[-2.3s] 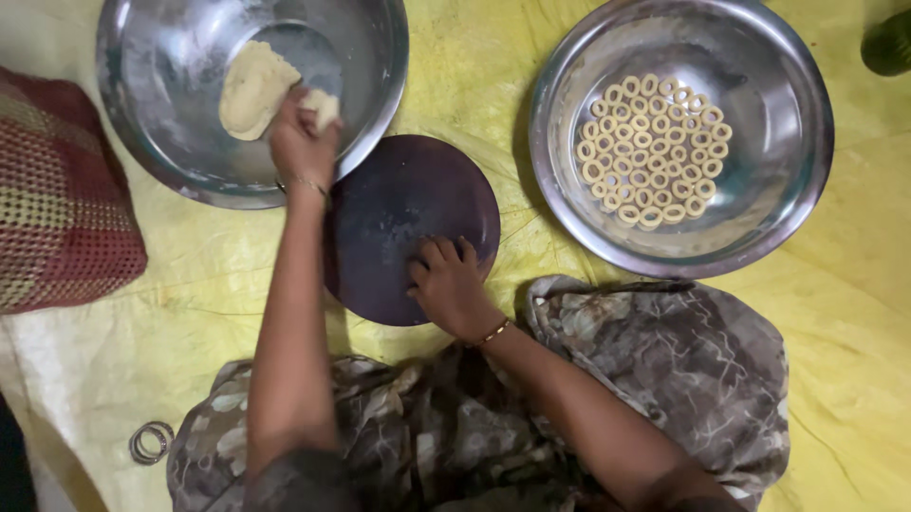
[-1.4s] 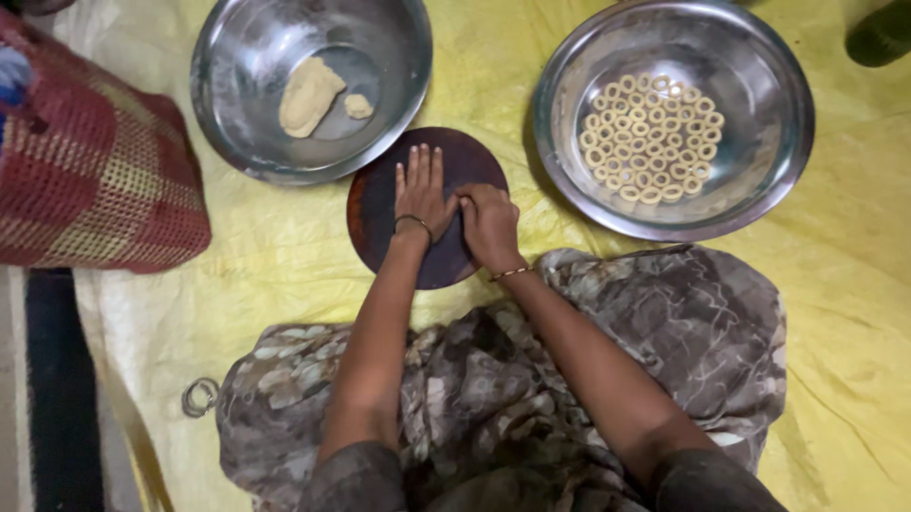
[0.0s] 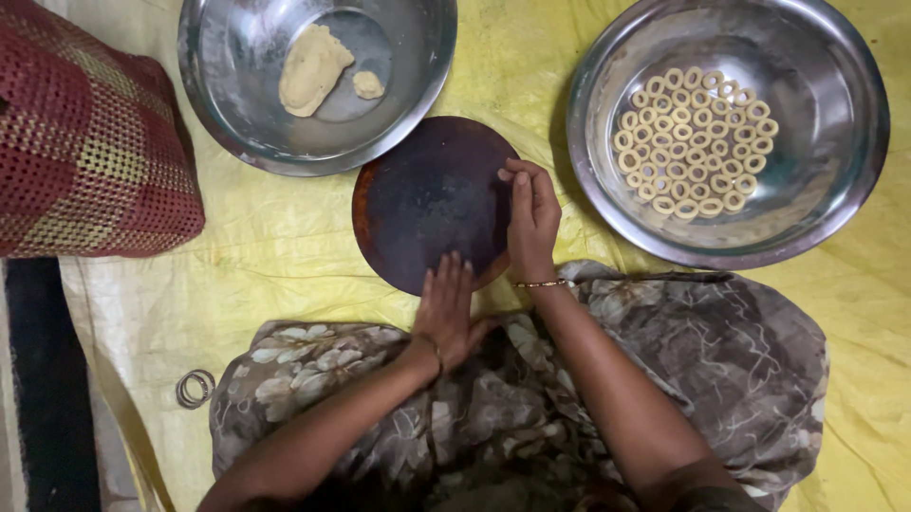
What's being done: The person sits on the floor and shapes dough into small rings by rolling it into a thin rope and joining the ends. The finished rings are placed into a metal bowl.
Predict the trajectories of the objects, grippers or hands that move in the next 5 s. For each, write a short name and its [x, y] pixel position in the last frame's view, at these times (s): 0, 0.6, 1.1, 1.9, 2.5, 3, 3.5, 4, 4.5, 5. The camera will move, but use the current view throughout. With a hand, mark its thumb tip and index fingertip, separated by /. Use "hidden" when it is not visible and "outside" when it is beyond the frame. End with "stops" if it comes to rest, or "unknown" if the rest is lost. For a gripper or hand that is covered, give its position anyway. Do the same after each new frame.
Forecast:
dough piece (thin rope): hidden hidden [447, 208] hidden hidden [426, 228] [425, 242] [417, 216] [428, 257] [445, 208]
steel bowl with dough lumps: [317, 54] [317, 54] [309, 55] [263, 30] stops
left hand: [494, 321]/[463, 263] [493, 177]/[463, 122] [412, 166]/[405, 122] [492, 221]/[464, 167] [491, 188]/[457, 135] [501, 251]/[486, 190] [500, 254]/[473, 196] [500, 201]/[471, 142] [498, 296]/[492, 253] [470, 190]/[439, 136]
right hand: [522, 175]/[508, 166] [523, 176]/[508, 169] [519, 177]/[505, 175] [520, 178]/[506, 179] [522, 181]/[507, 179] [521, 179]/[505, 179] [521, 179]/[504, 177] [541, 175]/[547, 156] [537, 178]/[543, 159] [532, 177]/[535, 159]

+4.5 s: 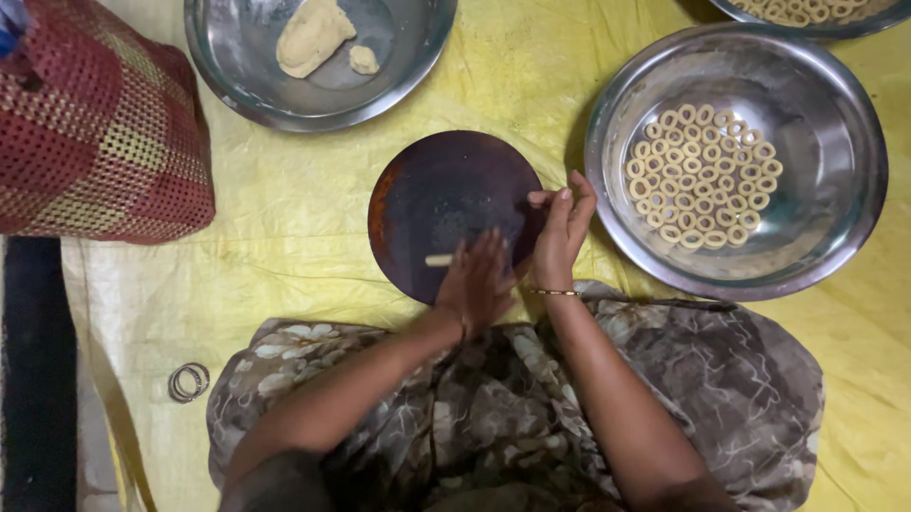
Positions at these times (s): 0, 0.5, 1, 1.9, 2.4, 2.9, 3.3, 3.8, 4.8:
dough piece (thin rope): [447, 260] [467, 213] [458, 276] [468, 269] [457, 210] [453, 248] [455, 249] [458, 201] [447, 200]
left hand: [513, 303]/[510, 261] [494, 198]/[467, 142] [491, 331]/[465, 270] [488, 311]/[455, 257] [458, 185]/[418, 142] [468, 273]/[430, 218] [466, 278]/[432, 228] [462, 166]/[428, 127] [491, 145]/[450, 110]
right hand: [566, 191]/[571, 173] [561, 190]/[564, 172] [557, 194]/[559, 177] [533, 198]/[532, 183] [527, 202]/[520, 192] [523, 202]/[513, 194] [517, 206]/[512, 195] [522, 207]/[516, 195] [535, 199]/[527, 189]

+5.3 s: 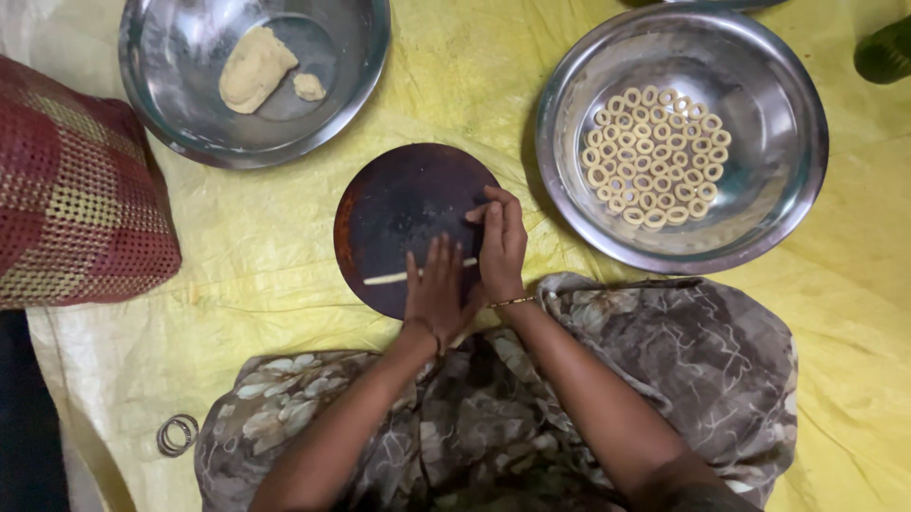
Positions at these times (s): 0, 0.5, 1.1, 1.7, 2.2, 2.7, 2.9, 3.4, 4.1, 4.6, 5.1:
dough piece (thin rope): [416, 274] [412, 225] [418, 249] [410, 214] [414, 262] [399, 228] [395, 214] [410, 272] [398, 222] [410, 274] [401, 223]
left hand: [482, 291]/[455, 242] [470, 185]/[431, 143] [485, 257]/[455, 203] [480, 157]/[440, 116] [495, 279]/[480, 225] [469, 184]/[439, 138] [465, 157]/[426, 115] [493, 295]/[475, 239] [478, 175]/[449, 125] [494, 318]/[476, 261] [455, 177]/[415, 134]
right hand: [495, 204]/[486, 191] [507, 196]/[504, 178] [515, 194]/[508, 176] [491, 190]/[499, 168] [450, 209]/[471, 161] [434, 223]/[472, 167] [440, 220]/[480, 165] [447, 214]/[482, 160] [451, 208]/[485, 158] [462, 196]/[500, 150] [462, 198]/[497, 153]

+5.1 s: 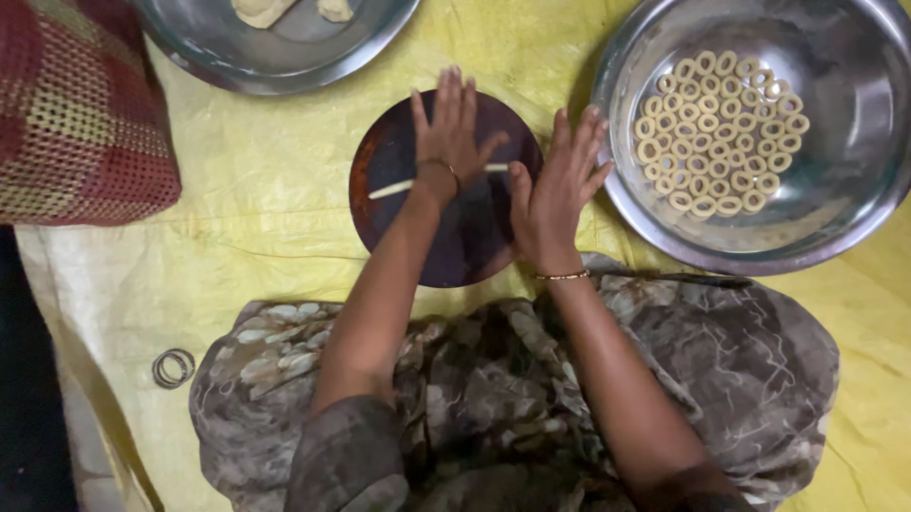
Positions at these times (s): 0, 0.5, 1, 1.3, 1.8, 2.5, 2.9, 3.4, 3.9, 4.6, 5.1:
dough piece (thin rope): [438, 176] [437, 224] [441, 206] [443, 158] [440, 233] [444, 178] [448, 218] [456, 247] [449, 174] [443, 212] [443, 171]
left hand: [506, 131]/[466, 74] [519, 250]/[501, 182] [487, 202]/[446, 145] [469, 104]/[419, 55] [496, 277]/[472, 210] [474, 117]/[430, 67] [481, 219]/[448, 160] [467, 288]/[447, 223] [456, 132]/[425, 72] [436, 216]/[400, 162] [429, 137]/[387, 85]
right hand: [517, 158]/[566, 110] [512, 160]/[561, 112] [513, 162]/[558, 116] [512, 166]/[558, 118] [511, 166]/[554, 119] [507, 171]/[550, 122] [502, 172]/[543, 124] [496, 182]/[536, 134] [493, 183]/[527, 133] [489, 191]/[521, 138] [485, 189]/[520, 137]

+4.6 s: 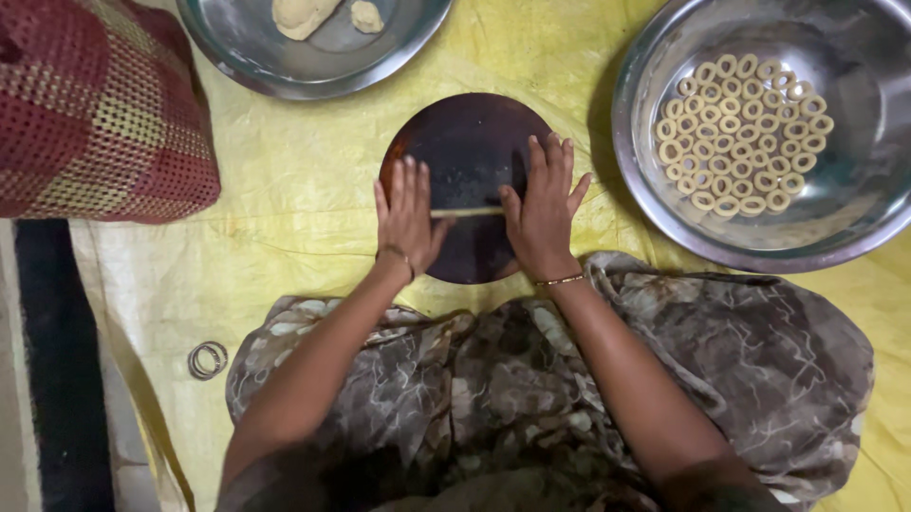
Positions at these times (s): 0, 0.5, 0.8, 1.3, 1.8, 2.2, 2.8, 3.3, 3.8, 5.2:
dough piece (thin rope): [460, 212] [461, 174] [454, 234] [461, 219] [465, 189] [458, 238] [461, 180] [469, 225] [469, 175] [470, 205]
left hand: [454, 216]/[420, 164] [448, 141]/[409, 93] [458, 271]/[427, 210] [472, 218]/[441, 163] [476, 157]/[442, 104] [461, 269]/[435, 205] [445, 130]/[414, 78] [479, 259]/[451, 194] [474, 137]/[428, 86] [515, 197]/[481, 134]
right hand: [504, 190]/[535, 139] [501, 188]/[534, 137] [501, 189]/[534, 136] [503, 189]/[540, 137] [501, 193]/[536, 138] [499, 192]/[533, 140] [500, 194]/[533, 141] [501, 188]/[537, 137] [503, 190]/[539, 138] [688, 120]/[733, 97]

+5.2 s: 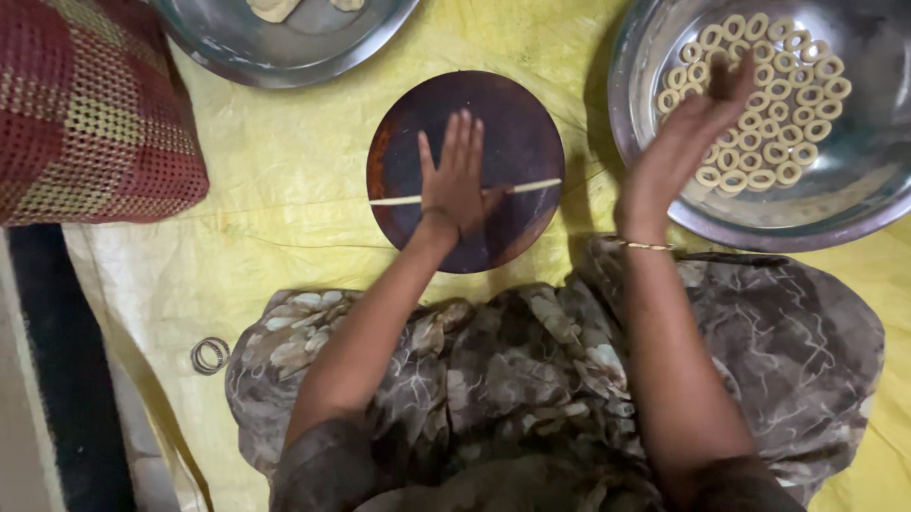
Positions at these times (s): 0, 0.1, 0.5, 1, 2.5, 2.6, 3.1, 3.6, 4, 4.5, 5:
dough piece (thin rope): [465, 193] [469, 203] [469, 189] [463, 160] [485, 220] [486, 221] [473, 170] [485, 212] [486, 201] [486, 173] [484, 211]
left hand: [513, 183]/[474, 117] [516, 217]/[477, 146] [561, 192]/[525, 125] [561, 123]/[528, 56] [590, 265]/[581, 196] [580, 261]/[561, 193] [560, 109]/[514, 51] [540, 255]/[508, 189] [492, 193]/[457, 133] [501, 141]/[467, 82] [469, 222]/[429, 160]
right hand: [695, 92]/[747, 63] [741, 93]/[786, 63] [713, 100]/[757, 70] [692, 105]/[732, 74] [682, 108]/[722, 73] [683, 108]/[720, 80] [673, 111]/[710, 78] [656, 115]/[694, 76] [643, 119]/[677, 82] [635, 121]/[667, 86] [630, 126]/[661, 87]

